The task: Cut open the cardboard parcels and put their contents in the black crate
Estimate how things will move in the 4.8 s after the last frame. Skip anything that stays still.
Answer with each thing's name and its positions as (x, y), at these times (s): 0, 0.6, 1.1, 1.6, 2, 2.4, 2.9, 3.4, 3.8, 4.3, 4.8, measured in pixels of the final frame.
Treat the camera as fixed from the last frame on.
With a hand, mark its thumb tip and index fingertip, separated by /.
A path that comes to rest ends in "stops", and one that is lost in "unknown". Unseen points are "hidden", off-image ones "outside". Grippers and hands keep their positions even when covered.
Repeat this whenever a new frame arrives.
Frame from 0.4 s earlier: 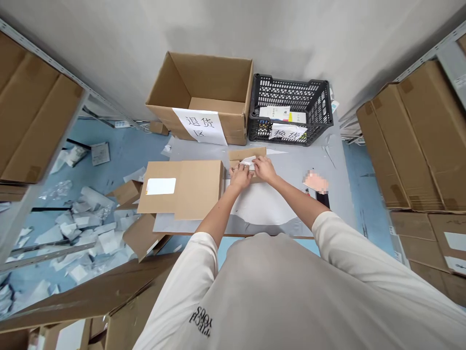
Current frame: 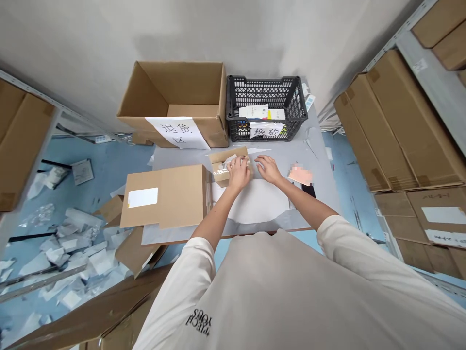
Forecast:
pink printed packet: (301, 175) (301, 172) (300, 169) (279, 187) (275, 190) (277, 191) (275, 189) (277, 191) (275, 186) (281, 195) (287, 185)
left hand: (246, 170)/(249, 161) (285, 188)/(287, 184) (284, 188)/(287, 185) (267, 196)/(268, 192) (263, 197)/(263, 194) (266, 194)/(265, 190) (269, 185)/(267, 191) (267, 186)/(265, 186) (274, 187)/(274, 188) (273, 191)/(272, 194) (277, 181)/(273, 184)
right hand: (258, 166)/(254, 162) (301, 183)/(301, 178) (299, 179)/(296, 177) (277, 197)/(274, 195) (277, 191)/(274, 189) (281, 191)/(280, 194) (275, 196)/(273, 189) (281, 192)/(282, 191) (274, 198)/(270, 194) (295, 200)/(292, 199) (295, 191)/(293, 193)

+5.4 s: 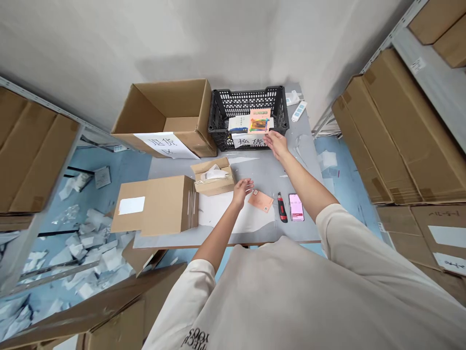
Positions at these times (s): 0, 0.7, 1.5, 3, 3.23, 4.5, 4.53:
pink printed packet: (260, 200) (260, 200) (256, 202) (257, 197) (250, 194) (253, 160) (253, 158)
left hand: (249, 178)/(250, 180) (256, 204)/(252, 205) (255, 200)/(253, 202) (250, 198)/(249, 198) (253, 198)/(253, 199) (250, 171)/(245, 173) (249, 168)/(244, 171)
right hand: (265, 132)/(266, 133) (268, 203)/(266, 198) (258, 208)/(256, 206) (260, 203)/(261, 201) (254, 208)/(251, 205) (258, 168)/(260, 168) (257, 166)/(260, 166)

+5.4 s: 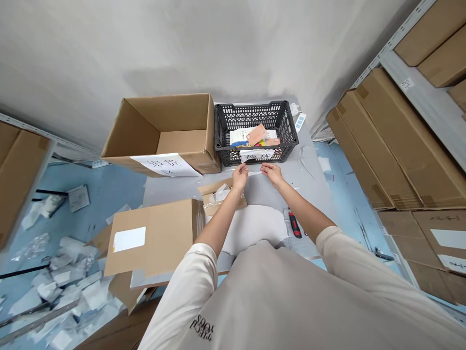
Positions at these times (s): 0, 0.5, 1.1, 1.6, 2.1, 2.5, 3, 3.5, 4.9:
small open cardboard box: (221, 197) (221, 197) (225, 198) (232, 198) (252, 206) (219, 224) (101, 307) outside hidden
crumpled white packing paper: (221, 193) (221, 193) (225, 192) (233, 195) (254, 202) (221, 222) (107, 300) outside hidden
left hand: (249, 169)/(246, 163) (238, 197)/(236, 191) (221, 216)/(215, 208) (224, 218)/(222, 208) (243, 235)/(239, 219) (220, 268)/(203, 253) (131, 349)/outside outside (194, 266)/(184, 256)
right hand: (260, 167)/(262, 165) (260, 190)/(260, 187) (246, 205)/(246, 200) (251, 203)/(254, 200) (272, 209)/(276, 203) (247, 225)/(250, 212) (143, 290)/(146, 271) (79, 337)/(74, 314) (202, 214)/(200, 194)

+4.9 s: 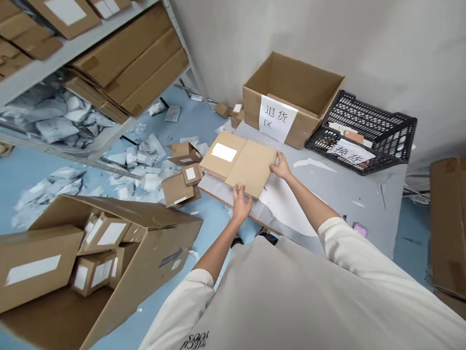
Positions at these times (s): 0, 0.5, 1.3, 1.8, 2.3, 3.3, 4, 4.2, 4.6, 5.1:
long taped cardboard parcel: (252, 168) (263, 173) (313, 205) (312, 204) (327, 191) (319, 201) (321, 200) (316, 203) stops
left hand: (249, 197)/(245, 186) (256, 198)/(251, 183) (289, 201)/(290, 182) (294, 184)/(288, 170) (296, 184)/(291, 176) unknown
right hand: (270, 166)/(275, 152) (284, 172)/(289, 159) (333, 223)/(333, 223) (336, 201)/(340, 193) (346, 206)/(348, 205) (337, 211)/(351, 198) (343, 211)/(345, 211) (332, 218)/(335, 219) (333, 215)/(342, 206) (349, 201)/(354, 197)

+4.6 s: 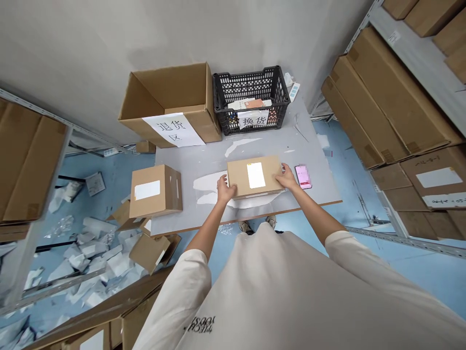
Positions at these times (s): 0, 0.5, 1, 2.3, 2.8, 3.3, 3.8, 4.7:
long taped cardboard parcel: (255, 177) (256, 176) (256, 169) (228, 166) (235, 166) (258, 165) (237, 164) (244, 172)
left hand: (235, 184)/(227, 174) (234, 164)/(223, 156) (234, 177)/(228, 171) (216, 176)/(219, 169) (221, 174)/(221, 168) (244, 175)/(247, 168) (247, 173)/(241, 164) (223, 184)/(221, 179)
right hand: (275, 176)/(279, 163) (275, 158)/(280, 151) (279, 167)/(281, 166) (242, 170)/(247, 163) (252, 167)/(253, 159) (276, 164)/(277, 160) (262, 160)/(255, 165) (268, 178)/(268, 174)

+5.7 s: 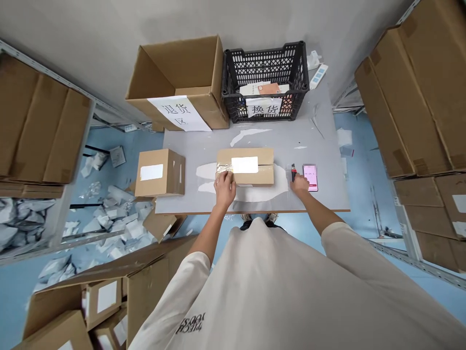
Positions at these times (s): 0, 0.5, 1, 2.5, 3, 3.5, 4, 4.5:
red and black utility knife: (293, 174) (284, 150) (232, 164) (287, 165) (297, 169) (288, 164) (283, 166) (292, 177)
left hand: (233, 182)/(234, 173) (234, 183)/(233, 172) (233, 183)/(235, 172) (232, 183)/(232, 171) (259, 184)/(261, 164) stops
right hand: (292, 183)/(295, 177) (283, 152)/(284, 153) (236, 166)/(235, 162) (291, 166)/(291, 167) (298, 172)/(297, 171) (287, 166)/(286, 167) (283, 170)/(285, 171) (286, 178)/(290, 179)

